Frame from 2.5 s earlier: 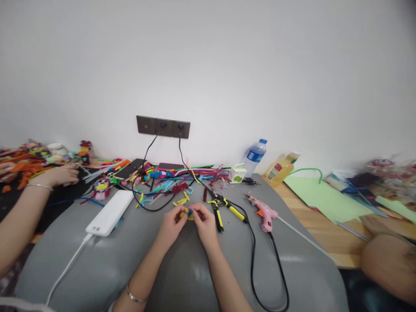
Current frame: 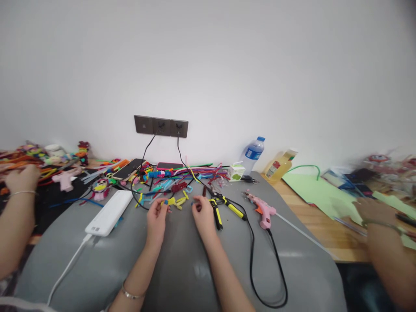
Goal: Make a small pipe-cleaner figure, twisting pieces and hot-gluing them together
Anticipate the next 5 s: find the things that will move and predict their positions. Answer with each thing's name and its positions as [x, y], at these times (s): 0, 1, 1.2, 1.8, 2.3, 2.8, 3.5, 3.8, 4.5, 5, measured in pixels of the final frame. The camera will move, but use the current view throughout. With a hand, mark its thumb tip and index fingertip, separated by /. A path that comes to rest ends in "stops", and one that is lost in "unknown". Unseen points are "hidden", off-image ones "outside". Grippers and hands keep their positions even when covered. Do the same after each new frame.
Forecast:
folded yellow pipe-cleaner piece: [170, 202] [178, 204] [180, 207] [179, 206] [174, 205] [170, 202] [179, 205] [182, 207] [185, 208] [185, 209]
folded yellow pipe-cleaner piece: [179, 205] [182, 204] [184, 207] [182, 211] [180, 215] [171, 218] [190, 210] [185, 216] stops
left hand: [166, 202]/[166, 201] [176, 206]/[177, 204] [180, 208]/[181, 205] [180, 211]/[181, 204] [176, 207]/[180, 203] [173, 204]/[173, 196] [181, 208]/[177, 211] [183, 211]/[181, 215] [184, 212]/[183, 212] [185, 213]/[184, 210]
right hand: [195, 205]/[192, 199] [189, 205]/[188, 204] [192, 203]/[189, 201] [186, 211]/[181, 210] [187, 210]/[181, 206] [182, 216]/[177, 211] [191, 205]/[193, 200] [187, 209]/[188, 207] [187, 209]/[186, 207] [189, 208]/[191, 207]

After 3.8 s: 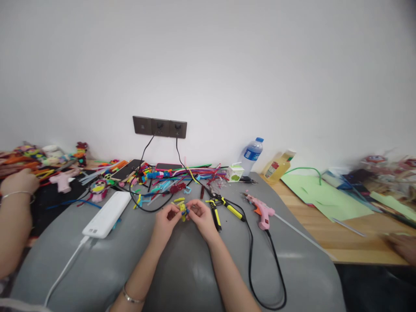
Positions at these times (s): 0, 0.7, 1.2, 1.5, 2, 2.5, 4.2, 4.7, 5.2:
light blue pipe-cleaner piece: [187, 191] [187, 191] [187, 191] [187, 191] [187, 191] [187, 191] [187, 191] [191, 180] [198, 166]
folded yellow pipe-cleaner piece: [181, 208] [184, 209] [184, 210] [181, 213] [181, 214] [168, 203] [178, 198] stops
folded yellow pipe-cleaner piece: [184, 218] [186, 217] [187, 216] [184, 217] [178, 218] [173, 219] [182, 204] stops
left hand: [182, 212]/[180, 217] [183, 213]/[182, 213] [184, 214]/[183, 212] [182, 215]/[185, 212] [182, 215]/[187, 211] [171, 205]/[172, 202] unknown
right hand: [186, 210]/[187, 208] [186, 210]/[185, 208] [188, 209]/[190, 208] [187, 209]/[189, 207] [190, 210]/[188, 207] [180, 217]/[175, 215] [192, 211]/[186, 200] [188, 198]/[181, 195] unknown

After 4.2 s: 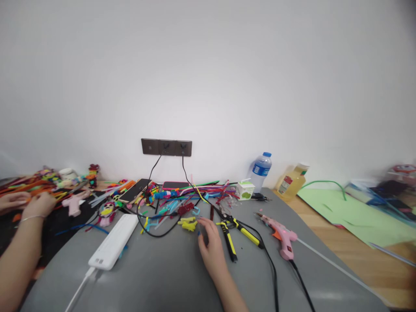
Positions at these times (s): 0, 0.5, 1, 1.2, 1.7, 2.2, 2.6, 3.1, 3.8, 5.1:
pink hot glue gun: [283, 235] [283, 235] [283, 235] [283, 235] [283, 235] [283, 235] [283, 235] [283, 235] [298, 235] [201, 176]
light blue pipe-cleaner piece: [195, 211] [200, 201] [206, 188] [196, 186] [189, 186] [189, 185] [192, 187] [189, 191] [191, 188] [191, 185]
right hand: [203, 236]/[196, 222] [198, 220]/[190, 217] unknown

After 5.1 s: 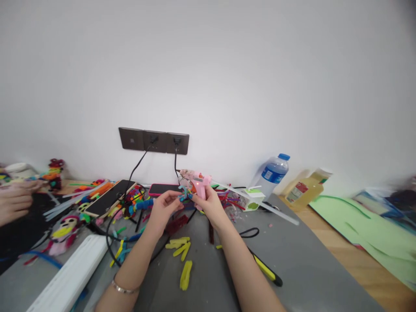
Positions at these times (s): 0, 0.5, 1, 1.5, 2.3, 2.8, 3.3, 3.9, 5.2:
pink hot glue gun: [198, 182] [205, 182] [207, 181] [208, 189] [205, 191] [205, 190] [206, 190] [211, 189] [294, 255]
light blue pipe-cleaner piece: [184, 197] [189, 201] [184, 200] [169, 186] [175, 189] [175, 189] [175, 189] [172, 189] [183, 195]
left hand: [184, 198]/[181, 196] [189, 202]/[185, 202] [186, 201]/[180, 204] [171, 191]/[168, 195] [176, 193]/[173, 194] [176, 193]/[173, 193] [175, 193]/[172, 193] [174, 192]/[170, 192] [183, 199]/[181, 199]
right hand: [190, 195]/[192, 184] [192, 196]/[194, 191] [196, 192]/[197, 188] [201, 200]/[203, 208] [199, 203]/[208, 214] [199, 202]/[208, 214] [200, 204]/[209, 212] [202, 200]/[214, 211] [301, 261]/[307, 270]

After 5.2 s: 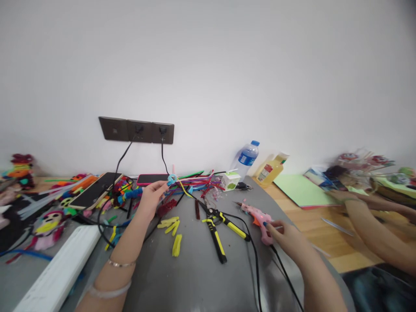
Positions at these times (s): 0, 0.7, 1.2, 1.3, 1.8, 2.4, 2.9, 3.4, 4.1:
light blue pipe-cleaner piece: [171, 181] [173, 184] [181, 194] [181, 196] [183, 205] [183, 201] [178, 183] [177, 188] [180, 193]
left hand: [172, 185]/[169, 185] [173, 187]/[168, 194] [179, 199]/[177, 201] [179, 201]/[177, 204] [183, 209]/[180, 214] [183, 205]/[180, 209] [172, 184]/[169, 188] [175, 186]/[173, 190] [181, 192]/[177, 198]
right hand: [265, 223]/[269, 228] [176, 183]/[174, 182] [183, 184]/[186, 186] [183, 185]/[186, 187] [177, 193]/[181, 193] [178, 191]/[181, 191] [184, 179]/[189, 182] [180, 183]/[186, 185] [182, 182]/[186, 185]

